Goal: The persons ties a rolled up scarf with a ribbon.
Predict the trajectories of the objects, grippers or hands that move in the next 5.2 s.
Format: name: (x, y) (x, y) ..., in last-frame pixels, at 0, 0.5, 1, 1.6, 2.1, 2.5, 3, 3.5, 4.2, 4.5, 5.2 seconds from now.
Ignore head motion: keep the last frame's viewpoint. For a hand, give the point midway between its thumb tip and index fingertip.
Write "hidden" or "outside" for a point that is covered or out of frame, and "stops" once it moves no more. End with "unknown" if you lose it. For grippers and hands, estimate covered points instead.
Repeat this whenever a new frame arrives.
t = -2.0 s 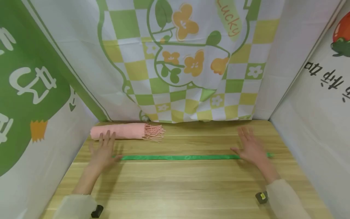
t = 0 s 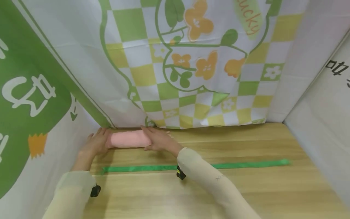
rolled pink scarf: (130, 139) (128, 139) (128, 139) (129, 134) (135, 133) (141, 139) (153, 148) (170, 158) (196, 169) (204, 169) (207, 171)
left hand: (108, 139) (112, 137) (112, 141) (109, 136) (109, 131) (113, 134) (129, 134) (151, 136) (188, 140) (199, 142) (202, 145)
right hand: (139, 137) (133, 136) (138, 141) (139, 137) (146, 138) (154, 151) (165, 157) (175, 171) (193, 188) (200, 187) (203, 188)

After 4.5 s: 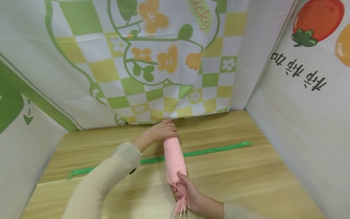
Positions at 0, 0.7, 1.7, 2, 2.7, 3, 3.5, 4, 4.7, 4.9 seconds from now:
left hand: (169, 135) (173, 137) (145, 148) (154, 155) (154, 160) (151, 159) (147, 156) (145, 158) (148, 166) (151, 161)
right hand: (170, 176) (172, 176) (193, 163) (184, 150) (187, 153) (190, 151) (193, 147) (196, 147) (192, 159) (190, 156)

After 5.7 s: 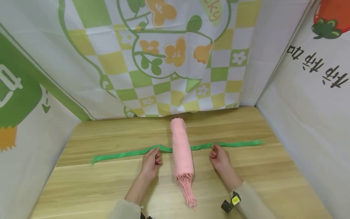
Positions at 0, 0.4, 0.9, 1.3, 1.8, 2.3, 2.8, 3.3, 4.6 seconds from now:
green ribbon: (170, 150) (170, 148) (170, 147) (170, 146) (172, 143) (187, 137) (187, 137) (187, 137) (181, 134)
left hand: (155, 148) (157, 141) (157, 136) (159, 132) (167, 130) (174, 130) (180, 131) (180, 131) (175, 128)
right hand: (209, 142) (199, 132) (198, 129) (196, 125) (188, 125) (180, 126) (176, 126) (176, 125) (184, 123)

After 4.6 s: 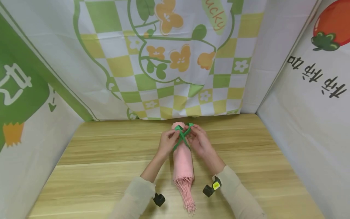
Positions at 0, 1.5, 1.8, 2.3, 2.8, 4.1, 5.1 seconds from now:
green ribbon: (183, 137) (181, 145) stops
left hand: (177, 131) (168, 131) (160, 129) (139, 133) (137, 143) (163, 150) (162, 144)
right hand: (186, 126) (193, 125) (202, 123) (217, 124) (217, 135) (190, 143) (194, 134)

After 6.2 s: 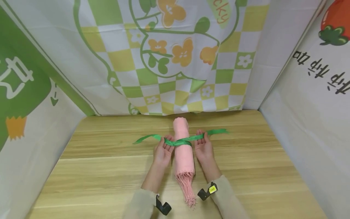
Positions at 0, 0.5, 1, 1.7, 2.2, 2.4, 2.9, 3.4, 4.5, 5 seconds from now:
left hand: (161, 136) (167, 132) (166, 128) (174, 135) (175, 133) (176, 132) (179, 136) stops
right hand: (199, 131) (197, 128) (195, 127) (190, 131) (191, 128) (188, 126) (177, 131) (180, 131) (183, 131) (184, 138)

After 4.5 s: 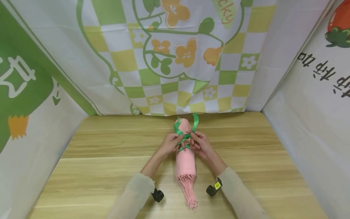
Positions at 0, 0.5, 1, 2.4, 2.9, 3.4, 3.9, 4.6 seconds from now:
left hand: (180, 138) (179, 138) (178, 137) (179, 137) (179, 133) (177, 133) (175, 135) (168, 142)
right hand: (185, 132) (186, 139) (184, 136) (184, 131) (190, 129) (187, 131) (192, 128) (194, 136)

